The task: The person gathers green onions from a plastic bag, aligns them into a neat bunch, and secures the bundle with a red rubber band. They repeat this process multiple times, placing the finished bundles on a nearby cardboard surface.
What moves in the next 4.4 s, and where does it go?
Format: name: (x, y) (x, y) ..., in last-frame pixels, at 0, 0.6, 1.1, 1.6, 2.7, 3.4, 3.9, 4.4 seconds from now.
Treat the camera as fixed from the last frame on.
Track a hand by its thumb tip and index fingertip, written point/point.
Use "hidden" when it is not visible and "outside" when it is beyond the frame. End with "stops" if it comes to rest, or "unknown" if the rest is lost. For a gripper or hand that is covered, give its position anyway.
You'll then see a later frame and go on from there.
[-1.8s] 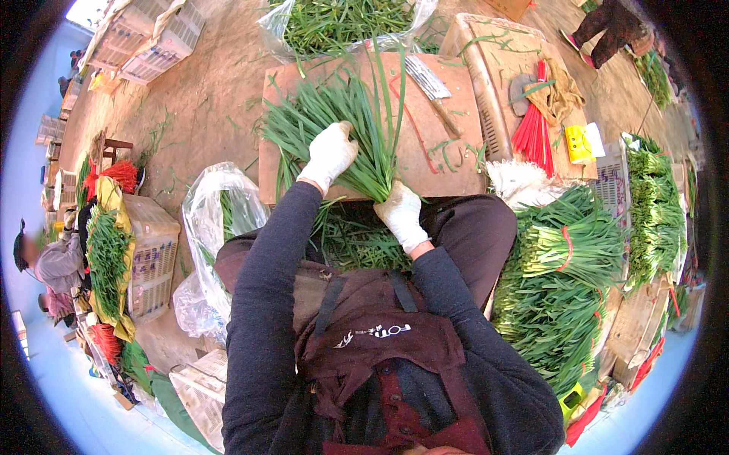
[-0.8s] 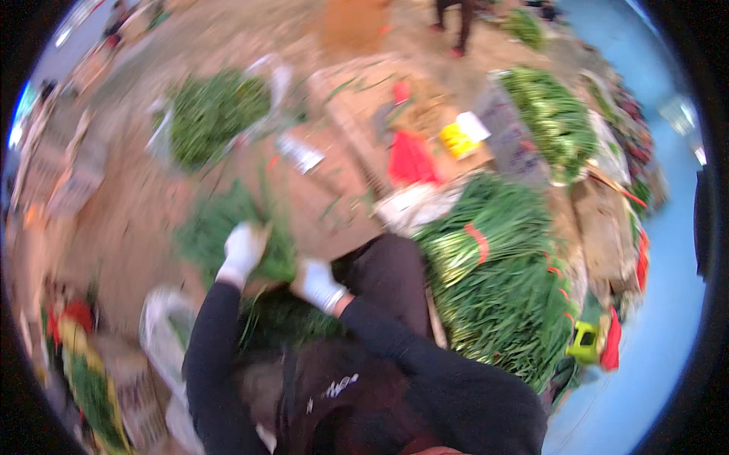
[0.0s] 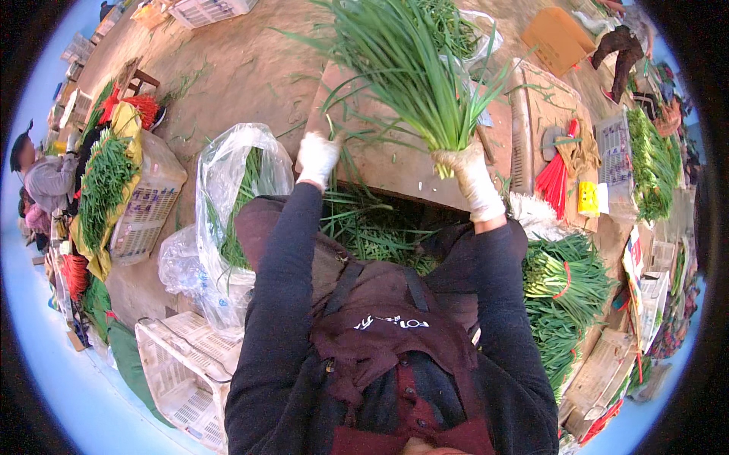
bunch of green onions: (416, 74) (443, 25) (389, 125) (390, 129) (342, 70) (343, 41) (323, 45) (323, 48)
red tie strip: (458, 144) (458, 144) (458, 144) (458, 144) (458, 144) (458, 144) (441, 147) (438, 156)
left hand: (341, 136)/(320, 135) (320, 89)/(322, 80) (383, 183)/(387, 177) (388, 190)/(386, 181) (450, 146)/(447, 139) (432, 190)/(436, 166) (438, 193)/(448, 178) (431, 192)/(438, 179)
right hand: (433, 152)/(434, 138) (442, 55)/(434, 52) (402, 171)/(400, 171) (394, 188)/(398, 180) (422, 61)/(403, 35) (421, 41)/(401, 8) (411, 37)/(396, 14) (425, 75)/(410, 42)

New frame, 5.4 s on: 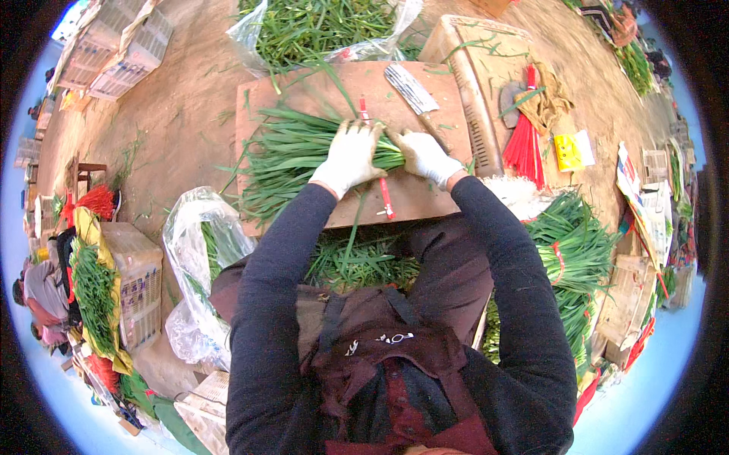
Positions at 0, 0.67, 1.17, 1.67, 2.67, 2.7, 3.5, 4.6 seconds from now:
left hand: (384, 175)/(382, 124) (379, 176)/(371, 130) (379, 177)/(373, 129) (376, 182)/(377, 135) (379, 182)/(370, 139) (378, 181)/(370, 138) (307, 133)/(303, 129) (309, 136)/(309, 128)
right hand: (402, 155)/(386, 129) (403, 149)/(407, 147) (427, 130)/(418, 126) (395, 142)/(399, 144) (381, 169)/(385, 129) (384, 172)/(387, 131) (386, 168)/(377, 123) (388, 167)/(376, 126)

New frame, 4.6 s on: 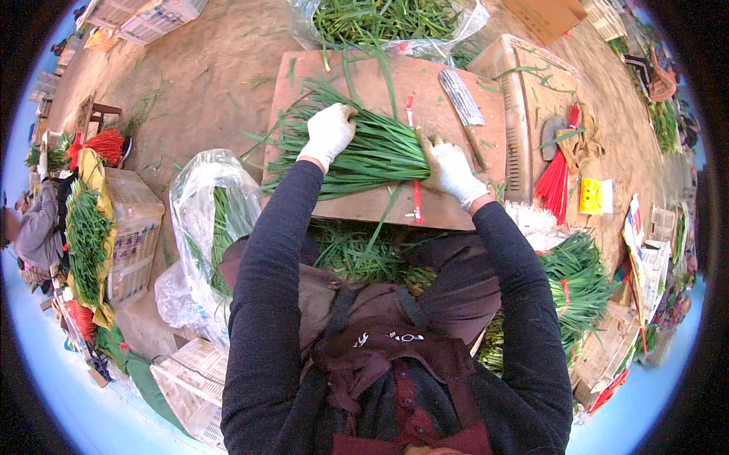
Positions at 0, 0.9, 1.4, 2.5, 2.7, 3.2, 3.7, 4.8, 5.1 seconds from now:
bunch of green onions: (362, 148) (359, 148) (351, 148) (354, 143) (354, 142) (354, 142) (349, 144) (355, 135) (359, 135)
left hand: (351, 121)/(352, 112) (354, 110)/(353, 111) (308, 113)/(303, 112) (329, 165)/(325, 162) (334, 167)/(329, 165) (340, 170)/(334, 168) (312, 141)/(313, 141) (420, 179)/(433, 132) (408, 172)/(417, 117)
right hand: (422, 170)/(421, 127) (421, 170)/(419, 129) (423, 171)/(421, 128) (421, 172)/(422, 128) (421, 171)/(422, 128) (423, 171)/(423, 130) (420, 169)/(421, 137) (416, 167)/(419, 134) (448, 148)/(453, 135)

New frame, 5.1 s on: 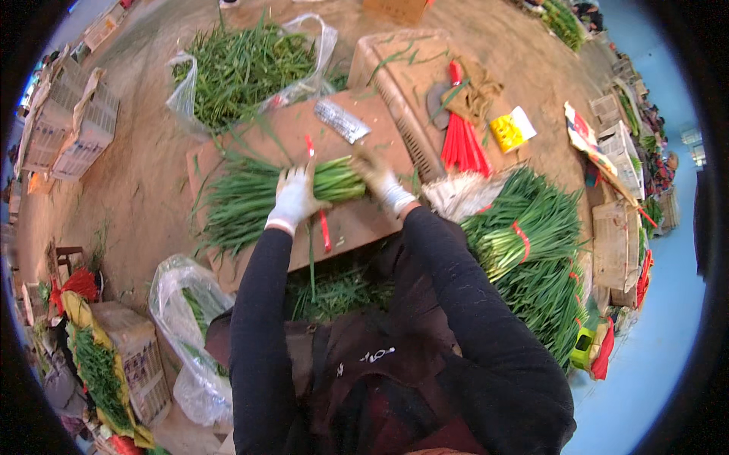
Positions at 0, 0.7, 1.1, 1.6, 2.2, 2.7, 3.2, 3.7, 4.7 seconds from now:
single green onion stalk: hidden hidden hidden hidden hidden (326, 303) (301, 299) (284, 173) hidden
left hand: (326, 207)/(311, 156) (322, 203)/(311, 162) (309, 229)/(295, 219) (294, 229)/(293, 224) (312, 284)/(310, 286) (320, 310)/(320, 310) (301, 311)/(301, 310) (287, 182)/(285, 184) (264, 327)/(258, 324)
right hand: (350, 168)/(352, 154) (329, 198)/(316, 151) (322, 192)/(310, 154) (321, 190)/(315, 161) (331, 194)/(311, 149) (327, 302)/(320, 289) (310, 290)/(300, 278) (321, 281)/(317, 276) (344, 307)/(329, 303)

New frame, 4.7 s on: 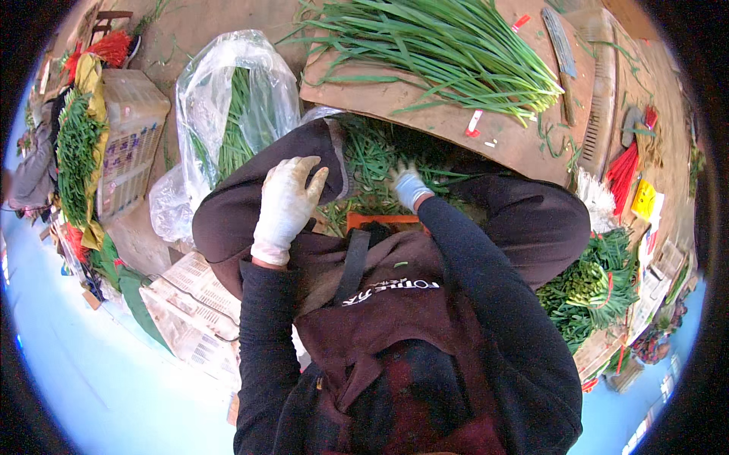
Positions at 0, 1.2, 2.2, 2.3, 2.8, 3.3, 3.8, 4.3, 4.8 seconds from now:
bunch of green onions: (450, 55) (433, 33) (445, 25) stops
clear plastic bag of green onions: (236, 114) (236, 114) (236, 114) (224, 160) (254, 136) (247, 130) (228, 142) (232, 138) (243, 130)
left hand: (326, 173)/(317, 163) (446, 106)/(450, 94) (289, 139)/(284, 134) (290, 171)/(277, 164) (293, 187)/(290, 184) (258, 160)/(260, 159) (184, 191)/(186, 182) (56, 223)/(53, 217) (257, 122)/(261, 117)
right hand: (399, 197)/(384, 181) (501, 107)/(509, 39) (306, 102)/(269, 95) (280, 114)/(245, 118) (333, 86)/(341, 78) (308, 127)/(303, 118) (194, 199)/(200, 200) (215, 133)/(220, 128) (272, 120)/(270, 119)

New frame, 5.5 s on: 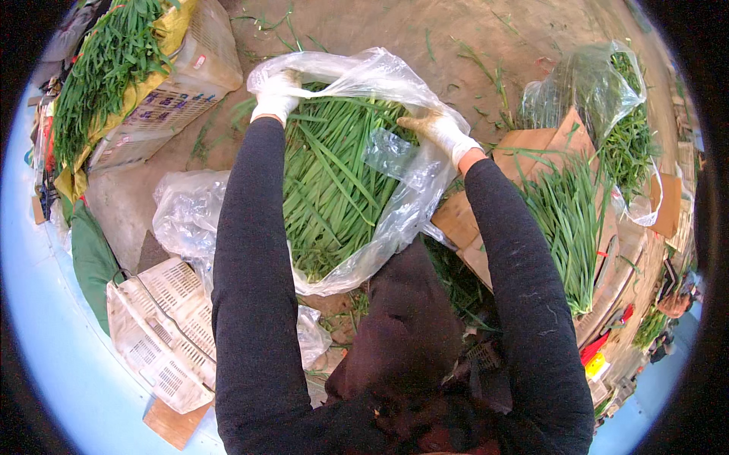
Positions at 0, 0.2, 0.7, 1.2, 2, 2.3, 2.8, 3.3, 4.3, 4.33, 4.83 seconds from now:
clear plastic bag of green onions: (347, 171) (352, 171) (334, 210) (328, 212) (322, 221) (312, 224) (322, 214) stops
handful of green onions: hidden hidden hidden hidden (343, 213) (343, 213) (343, 213) (335, 219) (348, 226) stops
left hand: (302, 75)/(297, 74) (305, 72)/(298, 67) (299, 125)/(293, 116) (290, 105)/(278, 99) (280, 142)/(281, 135) (248, 142)/(246, 146) (361, 199)/(330, 168) (364, 221)/(341, 193) (339, 178)/(336, 169) (342, 176)/(339, 167) (363, 193)/(347, 175)
right hand: (397, 120)/(411, 103) (402, 106)/(405, 106) (382, 161)/(376, 151) (351, 151)/(356, 121) (386, 165)/(392, 156) (398, 169)/(403, 152) (361, 189)/(368, 176) (346, 194)/(371, 177) (362, 208)/(371, 196) (366, 208)/(376, 195) (368, 209)/(377, 183)

